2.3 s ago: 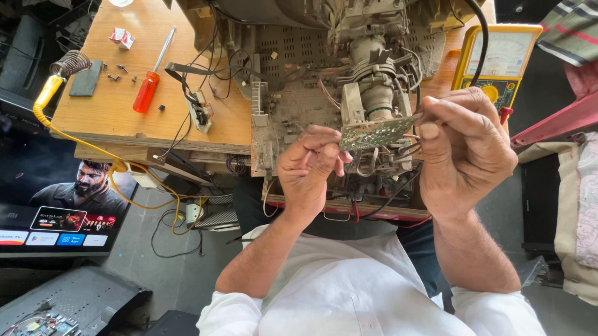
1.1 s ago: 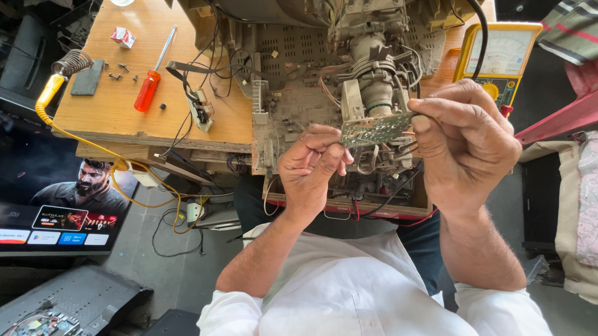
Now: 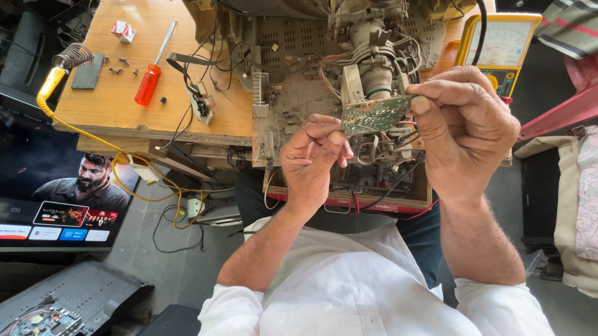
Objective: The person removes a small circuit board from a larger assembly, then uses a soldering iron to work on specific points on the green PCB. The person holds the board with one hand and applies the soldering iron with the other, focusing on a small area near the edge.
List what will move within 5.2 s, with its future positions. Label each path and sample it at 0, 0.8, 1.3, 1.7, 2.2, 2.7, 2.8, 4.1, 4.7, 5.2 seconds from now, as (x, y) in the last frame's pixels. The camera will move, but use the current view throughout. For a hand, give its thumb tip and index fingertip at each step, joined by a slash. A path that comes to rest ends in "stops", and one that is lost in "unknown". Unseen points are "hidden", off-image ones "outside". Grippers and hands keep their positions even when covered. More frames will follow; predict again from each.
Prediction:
small circuit board with white round socket: (376, 116) (376, 113) (372, 114) (370, 116) (369, 116) (371, 137) (377, 146) (422, 163) (416, 154) (418, 145)
left hand: (337, 141)/(340, 131) (338, 142)/(340, 136) (343, 143)/(343, 138) (345, 144)/(346, 140) (344, 143)/(344, 138) (352, 157)/(352, 149) (352, 161)/(353, 153) (382, 205)/(391, 195) (387, 208)/(383, 197) (379, 199)/(376, 191)
right hand: (416, 100)/(420, 91) (417, 99)/(424, 91) (424, 99)/(431, 94) (427, 100)/(434, 93) (430, 105)/(436, 98) (434, 126)/(443, 117) (433, 142)/(441, 132) (439, 227)/(451, 162) (440, 198)/(428, 147) (451, 190)/(435, 139)

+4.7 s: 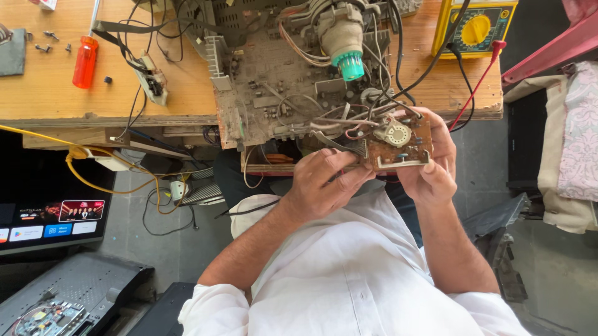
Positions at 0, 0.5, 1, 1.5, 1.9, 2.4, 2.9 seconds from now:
small circuit board with white round socket: (398, 142) (402, 133) (449, 127) (453, 118) stops
large dusty main circuit board with green underside: (299, 91) (299, 91) (299, 91) (299, 89) (303, 87) (305, 92) (321, 105)
left hand: (374, 177)/(369, 167) (365, 168)/(361, 163) (229, 107)/(223, 100) (223, 80)/(188, 30) (240, 94)/(209, 33) (240, 102)/(208, 47) (257, 130)/(223, 84)
right hand: (428, 163)/(415, 107) (439, 153)/(421, 97) (490, 150)/(461, 104) (411, 159)/(429, 129) (394, 152)/(410, 128) (398, 146)/(412, 124) (428, 138)/(433, 134)

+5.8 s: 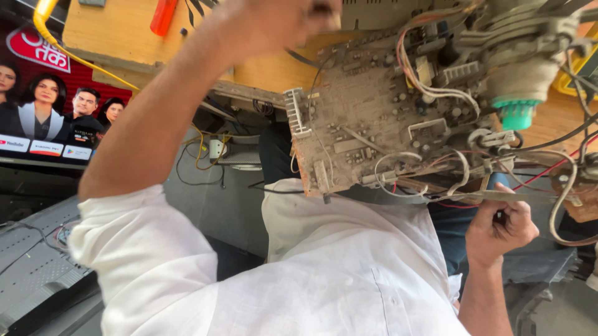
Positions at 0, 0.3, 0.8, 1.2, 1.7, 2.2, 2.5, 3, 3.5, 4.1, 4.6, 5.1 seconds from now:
right hand: (501, 185)/(498, 185) (491, 184)/(489, 184) (483, 184)/(485, 180) (481, 179)/(481, 179) (478, 182)/(480, 178) (474, 180)/(478, 172) (472, 180)/(478, 173) (470, 179)/(473, 173) (464, 179)/(464, 177) (456, 172)/(459, 169) (463, 174)/(465, 171) (462, 172)/(464, 169)

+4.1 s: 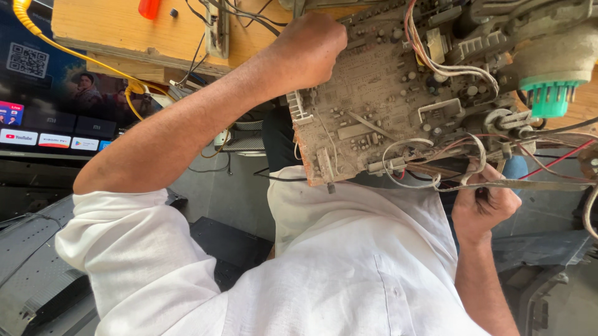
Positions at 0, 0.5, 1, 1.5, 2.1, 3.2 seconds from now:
large dusty main circuit board with green underside: (398, 99) (398, 98) (398, 96) (399, 96) (403, 94) (420, 121)
left hand: (326, 54)/(326, 54) (328, 51)/(328, 54) (327, 58)/(329, 56) (329, 59)/(333, 56) (258, 82)/(263, 58) (296, 106)/(295, 63)
right hand: (471, 154)/(474, 150) (478, 156)/(480, 153) (478, 154)/(479, 151) (478, 150)/(480, 146) (498, 146)/(514, 139) (579, 146)/(582, 144)

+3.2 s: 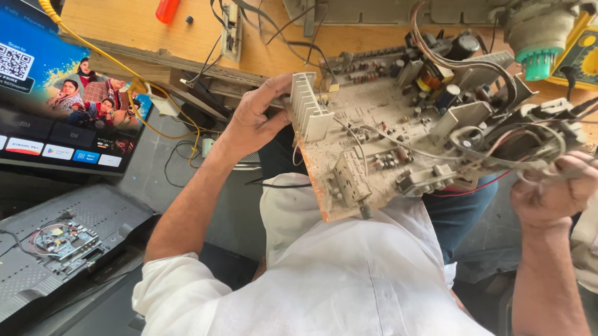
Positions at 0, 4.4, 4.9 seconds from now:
large dusty main circuit board with green underside: (406, 131) (397, 132) (395, 126)
left hand: (293, 115)/(296, 73) (332, 165)/(331, 150) (332, 164)/(330, 152)

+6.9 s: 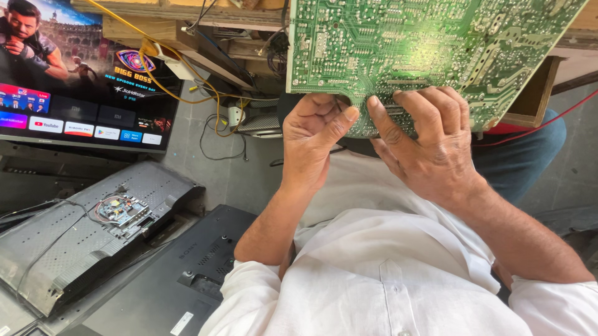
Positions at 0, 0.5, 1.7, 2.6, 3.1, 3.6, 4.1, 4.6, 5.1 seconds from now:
large dusty main circuit board with green underside: (420, 63) (422, 58) (420, 55) (422, 52) stops
left hand: (351, 116)/(346, 99) (348, 109)/(340, 87) (342, 106)/(336, 93) (341, 104)/(331, 80) (329, 95)/(327, 73) (334, 96)/(304, 66) (333, 90)/(315, 67) (334, 91)/(315, 64) (336, 90)/(314, 55)

